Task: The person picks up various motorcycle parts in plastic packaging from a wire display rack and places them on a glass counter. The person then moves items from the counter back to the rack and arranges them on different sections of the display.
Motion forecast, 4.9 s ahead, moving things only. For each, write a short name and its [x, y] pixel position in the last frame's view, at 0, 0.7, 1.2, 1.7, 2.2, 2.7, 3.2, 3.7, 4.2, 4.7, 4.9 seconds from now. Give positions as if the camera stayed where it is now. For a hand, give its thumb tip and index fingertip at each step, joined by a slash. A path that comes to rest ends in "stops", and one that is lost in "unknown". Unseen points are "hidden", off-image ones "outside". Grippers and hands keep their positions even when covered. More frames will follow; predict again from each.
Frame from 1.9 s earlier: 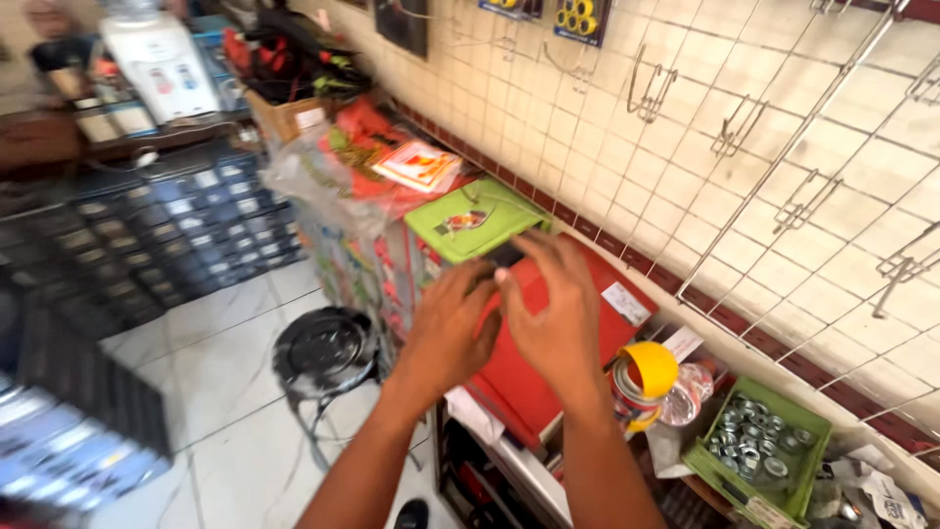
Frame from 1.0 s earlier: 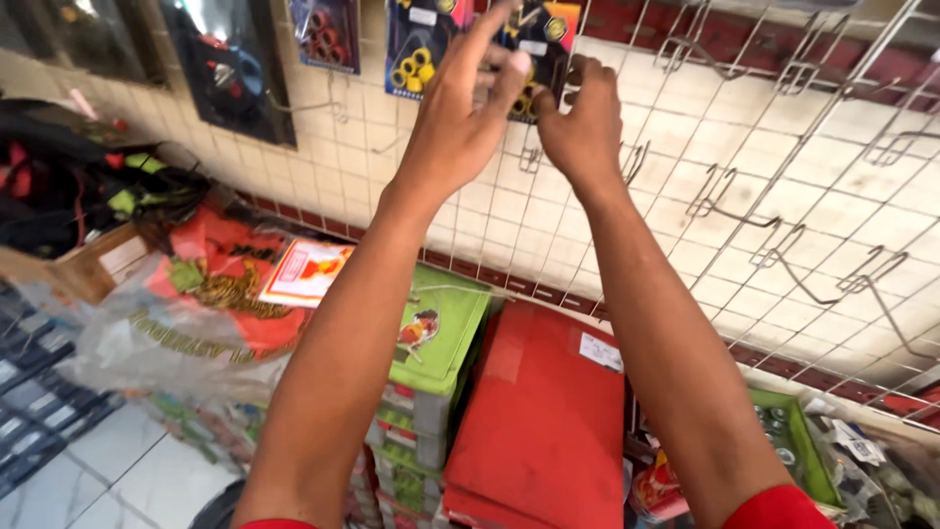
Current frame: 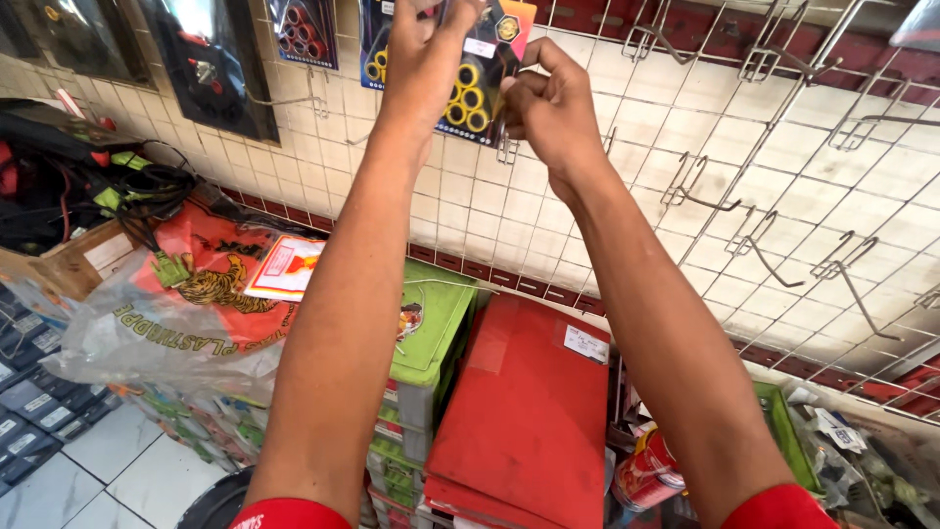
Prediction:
blister pack of yellow roller weights: [482, 73] [473, 70] [457, 120] [423, 238] [441, 438] outside outside hidden hidden hidden hidden
left hand: [467, 1]/outside outside/[470, 6] [456, 57]/[450, 64] [418, 284]/[411, 270] [433, 453]/[428, 441] outside outside unknown
right hand: [504, 82]/[505, 73] [501, 69]/[500, 51] [482, 135]/[483, 121] [455, 262]/[457, 249] [455, 460]/[449, 439] outside outside unknown

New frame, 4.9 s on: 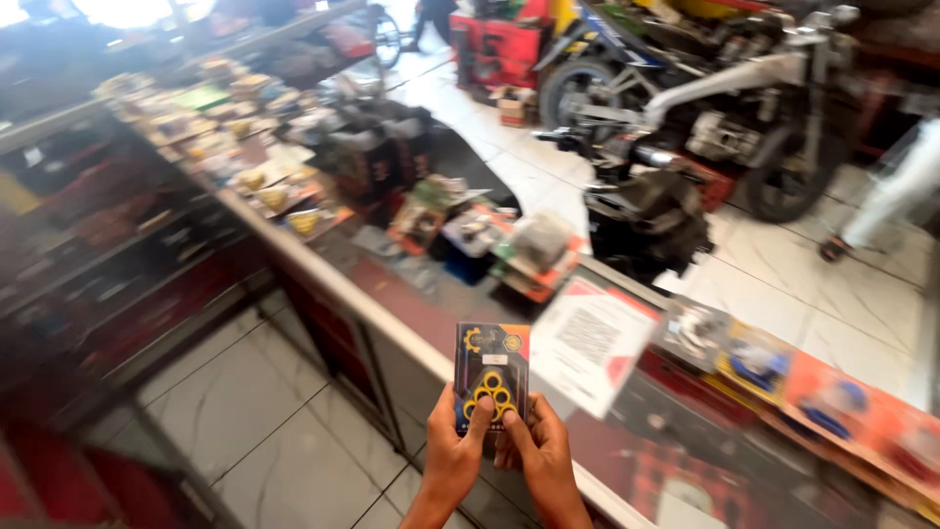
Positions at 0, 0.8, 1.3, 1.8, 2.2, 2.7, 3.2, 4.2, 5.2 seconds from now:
blister pack of yellow roller weights: [492, 376] [259, 280] [274, 224] [307, 173] [310, 163] [299, 163] [288, 155] [279, 158] hidden
left hand: [489, 397]/[487, 393] [266, 296]/[275, 299] [277, 239]/[276, 244] [307, 189]/[293, 176] [310, 185]/[302, 175] [299, 184]/[297, 168] [283, 186]/[288, 167] [300, 238]/[314, 221] outside
right hand: [508, 413]/[504, 409] [299, 310]/[302, 309] [306, 258]/[311, 257] [323, 218]/[354, 198] [316, 207]/[351, 188] [300, 205]/[344, 196] [291, 197]/[331, 194] [320, 258]/[336, 239] outside

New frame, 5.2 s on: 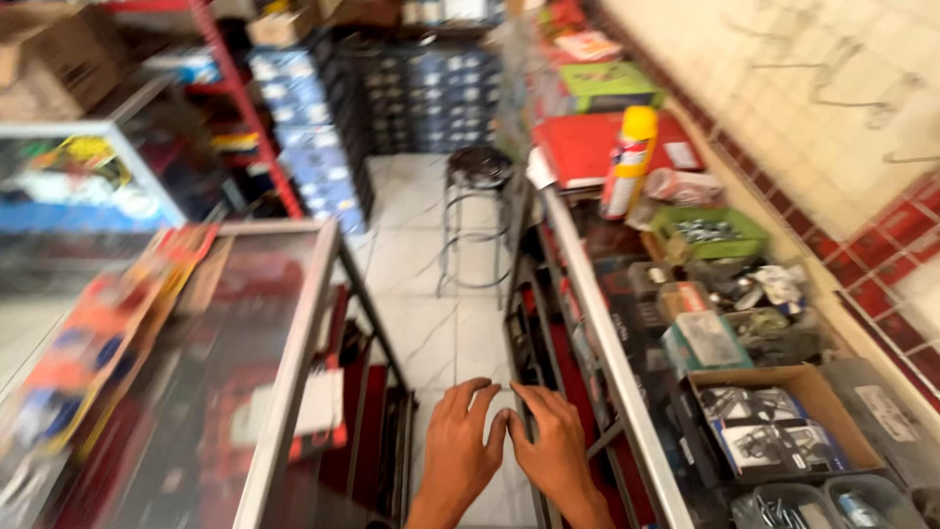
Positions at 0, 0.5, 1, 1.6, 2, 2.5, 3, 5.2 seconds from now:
left hand: [502, 414]/[496, 388] [512, 296]/[507, 270] [513, 239]/[511, 215] [545, 161]/[545, 138] [551, 129]/[552, 108] [575, 71]/[581, 49] [607, 6]/outside outside
right hand: [511, 413]/[514, 383] [533, 307]/[545, 284] [535, 246]/[546, 229] [554, 150]/[561, 137] [560, 109]/[571, 95] [579, 65]/[592, 50] outside outside

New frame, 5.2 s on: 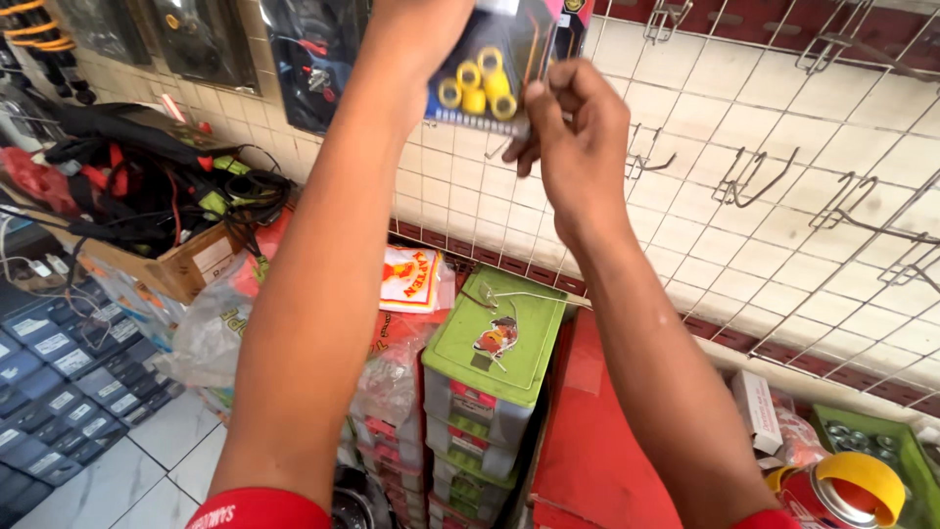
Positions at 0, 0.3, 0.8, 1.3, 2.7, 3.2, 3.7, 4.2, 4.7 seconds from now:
blister pack of jumbled yellow roller weights: [489, 59] [431, 151] [438, 362] outside hidden hidden hidden hidden hidden
left hand: outside [438, 195]/[430, 192] [457, 392]/[439, 374] outside unknown
right hand: [532, 80]/[532, 95] [482, 188]/[478, 193] [478, 398]/[471, 388] outside unknown

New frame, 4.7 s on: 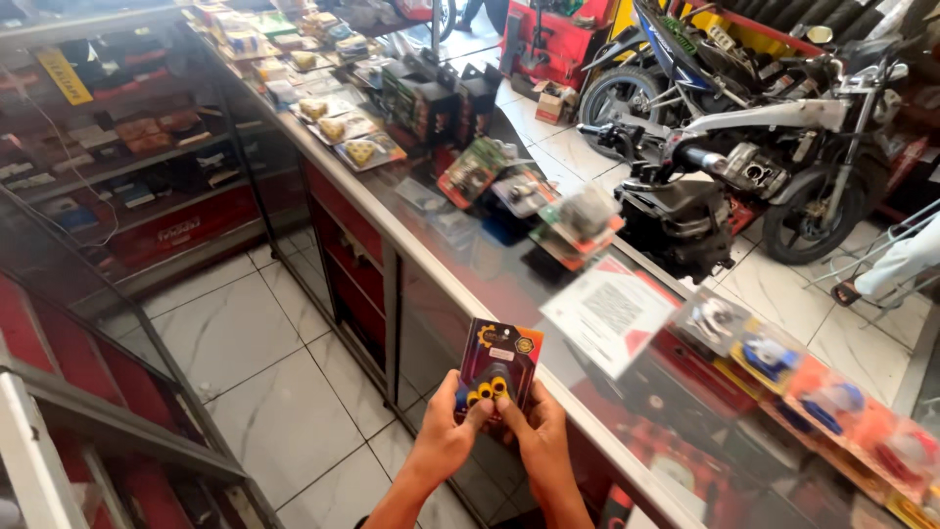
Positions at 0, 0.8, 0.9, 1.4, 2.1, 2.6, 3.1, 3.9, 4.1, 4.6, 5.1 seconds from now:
blister pack of jumbled yellow roller weights: [498, 372] [382, 258] [377, 248] [395, 211] [400, 183] [398, 181] [391, 176] [394, 183] [394, 183] [394, 183] hidden
left hand: [491, 399]/[483, 388] [352, 274]/[340, 256] [344, 261]/[338, 247] [357, 211]/[360, 200] [366, 178]/[368, 170] [359, 156]/[358, 151] [355, 158]/[364, 142] [354, 159]/[361, 139] [370, 177]/[380, 156] [425, 258]/[447, 236] [511, 434]/[551, 420]
right hand: [502, 398]/[504, 377] [394, 278]/[385, 276] [387, 265]/[379, 264] [399, 227]/[425, 210] [382, 201]/[435, 172] [373, 184]/[404, 176] [366, 175]/[395, 170] [377, 184]/[400, 180] [383, 194]/[406, 187] [431, 271]/[464, 257] [514, 453]/[561, 466]

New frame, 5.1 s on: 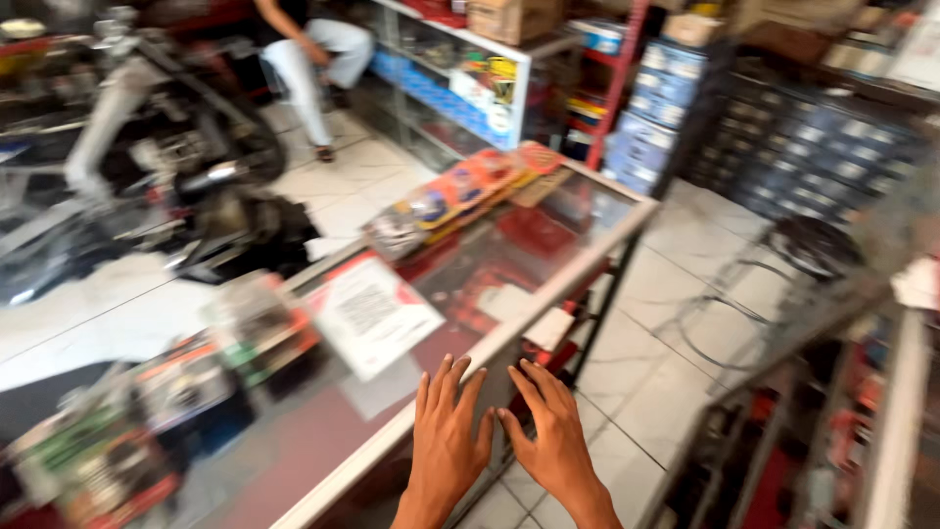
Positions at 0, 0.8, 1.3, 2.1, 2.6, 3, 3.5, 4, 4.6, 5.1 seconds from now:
left hand: [488, 413]/[481, 371] [725, 392]/[744, 364] [793, 342]/[809, 317] [894, 281]/[911, 263] outside outside outside outside outside outside
right hand: [502, 412]/[514, 368] [735, 404]/[763, 380] [806, 355]/[839, 343] [908, 288]/[939, 277] outside outside outside outside outside outside

